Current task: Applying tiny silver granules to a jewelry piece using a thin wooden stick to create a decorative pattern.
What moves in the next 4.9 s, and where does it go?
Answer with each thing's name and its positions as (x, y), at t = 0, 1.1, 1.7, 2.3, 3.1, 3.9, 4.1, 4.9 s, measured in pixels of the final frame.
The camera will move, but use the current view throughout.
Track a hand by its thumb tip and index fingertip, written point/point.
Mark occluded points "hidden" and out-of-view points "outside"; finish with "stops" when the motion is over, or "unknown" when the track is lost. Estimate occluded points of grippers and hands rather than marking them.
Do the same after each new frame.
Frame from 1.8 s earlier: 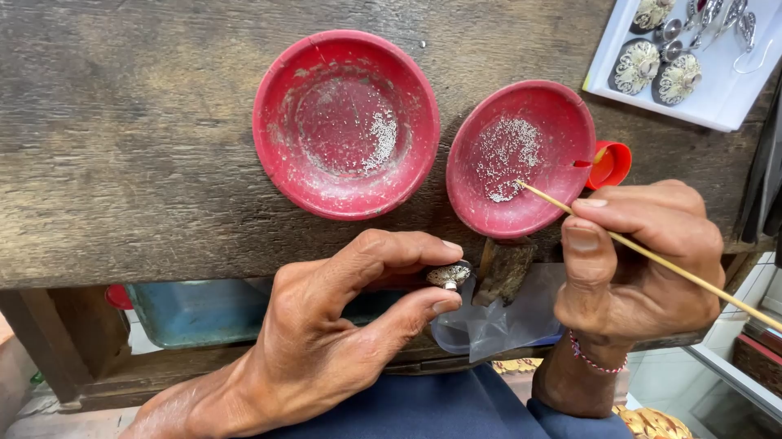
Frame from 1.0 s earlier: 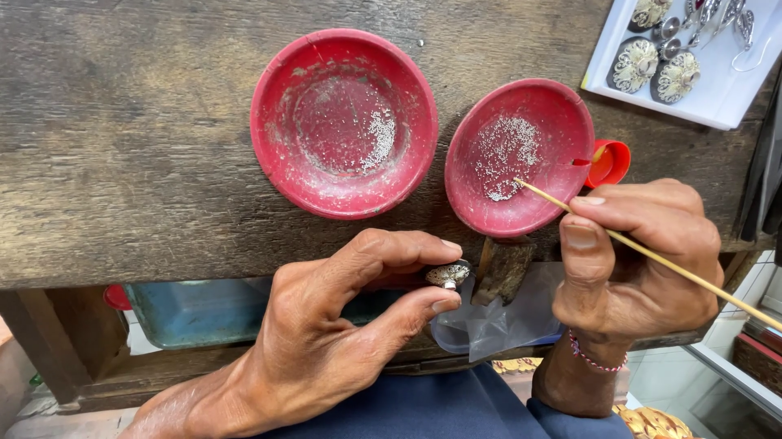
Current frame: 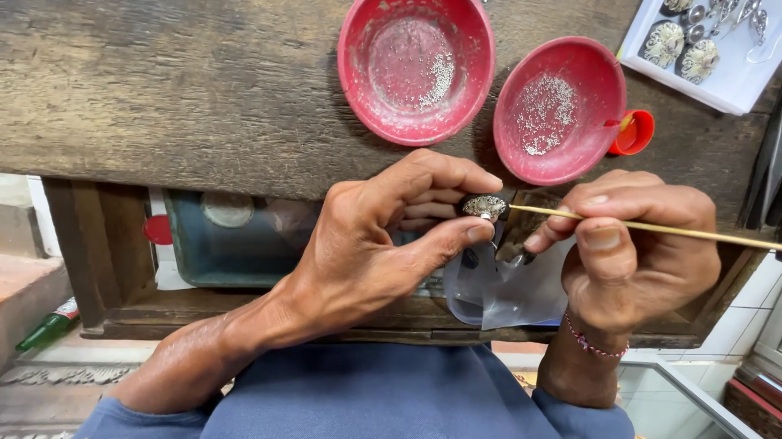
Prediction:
right hand: (599, 214)/(599, 200) (585, 210)/(583, 203) (582, 211)/(580, 203) (593, 203)/(588, 199) stops

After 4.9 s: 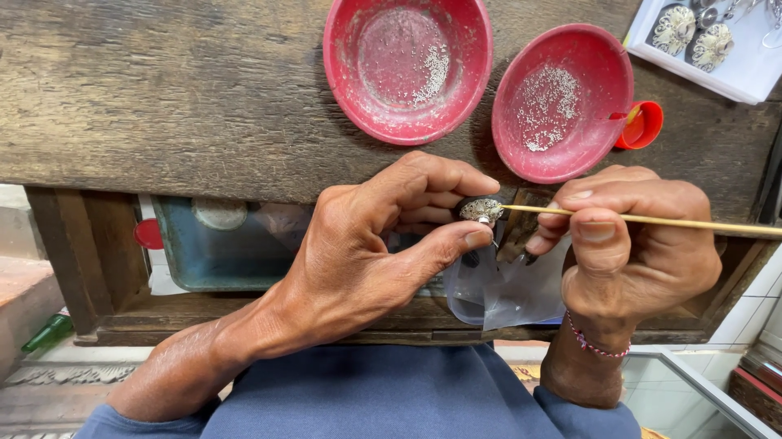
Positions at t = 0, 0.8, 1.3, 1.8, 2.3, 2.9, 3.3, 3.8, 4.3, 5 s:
thin wooden stick: (648, 219) (646, 220) (643, 234) (642, 234) (642, 233) (641, 233) (640, 233) (640, 236) (640, 232) (656, 224)
right hand: (595, 206)/(587, 200) (594, 204)/(589, 202) (586, 215)/(573, 208) (591, 217)/(581, 208) (584, 214)/(576, 210) (588, 216)/(572, 208) (586, 215)/(572, 208) (586, 215)/(566, 209) (586, 215)/(573, 208) (621, 201)/(608, 199)

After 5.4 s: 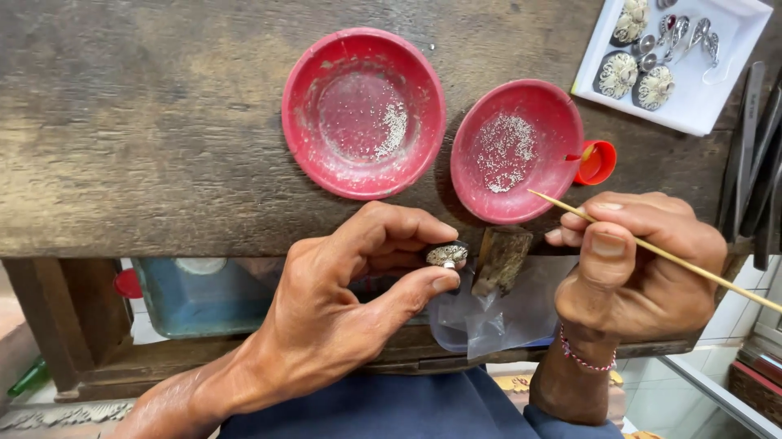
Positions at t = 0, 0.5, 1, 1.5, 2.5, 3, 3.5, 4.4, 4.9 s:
thin wooden stick: (660, 252) (641, 238) (638, 236) (629, 259) (545, 288) (550, 274) (621, 292) (645, 254) (636, 243)
small red dish with cracked rim: (517, 151) (517, 151) (517, 151) (517, 151) (506, 174) stops
right hand: (611, 214)/(600, 208) (590, 202)/(586, 205) (593, 203)/(591, 207) (600, 204)/(589, 193) (516, 268)/(508, 231) (535, 213)/(520, 199) (600, 276)/(590, 207) (600, 213)/(587, 195) (592, 211)/(591, 197)

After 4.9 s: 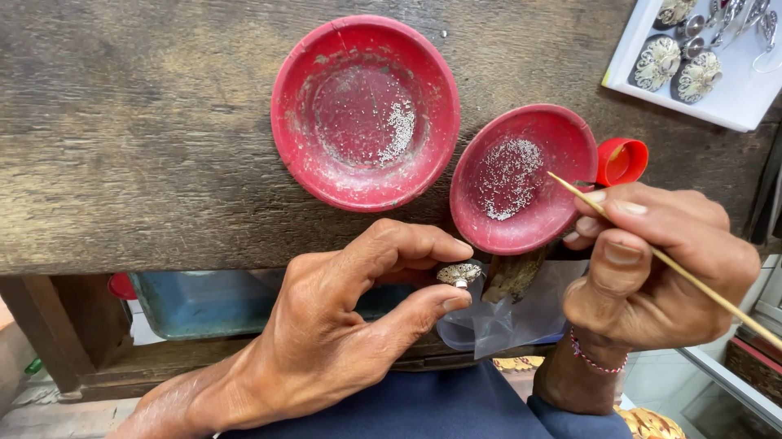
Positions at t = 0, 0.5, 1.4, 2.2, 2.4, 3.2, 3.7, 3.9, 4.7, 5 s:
thin wooden stick: (668, 261) (568, 288) (588, 311) (661, 319) (660, 296) (634, 283) stops
right hand: (621, 225)/(618, 206) (553, 216)/(539, 197) (560, 272)/(548, 230) (636, 301)/(634, 209) (612, 246)/(609, 206) (572, 245)/(579, 235) (565, 242)/(573, 234) (567, 244)/(570, 232) (569, 243)/(576, 230) (570, 240)/(581, 229)

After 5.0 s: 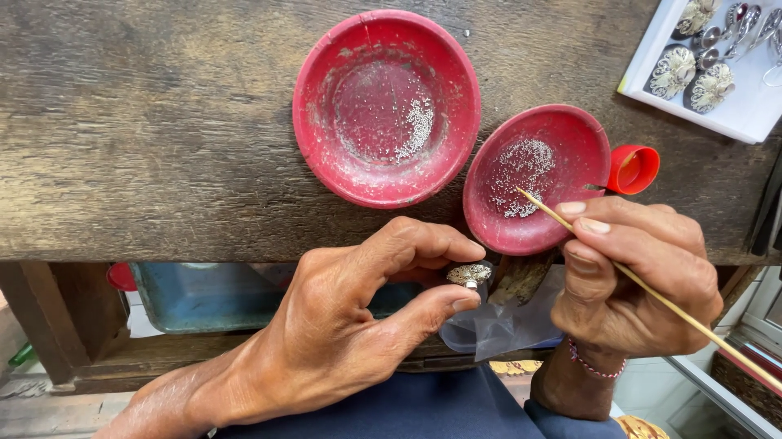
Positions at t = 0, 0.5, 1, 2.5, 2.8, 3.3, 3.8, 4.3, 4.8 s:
thin wooden stick: (648, 288) (648, 281) (646, 282) (645, 326) (643, 322) (638, 313) (640, 314) (637, 311) (638, 308)
left hand: (471, 303)/(473, 251) (470, 301)/(474, 250) (471, 302)/(475, 251) (473, 313)/(468, 264) stops
right hand: (583, 244)/(593, 234) (583, 236)/(596, 228) (578, 234)/(599, 230) (597, 313)/(586, 281) (591, 309)/(576, 276) (586, 300)/(575, 269) (594, 302)/(579, 269) (595, 300)/(575, 269) (595, 297)/(573, 264)

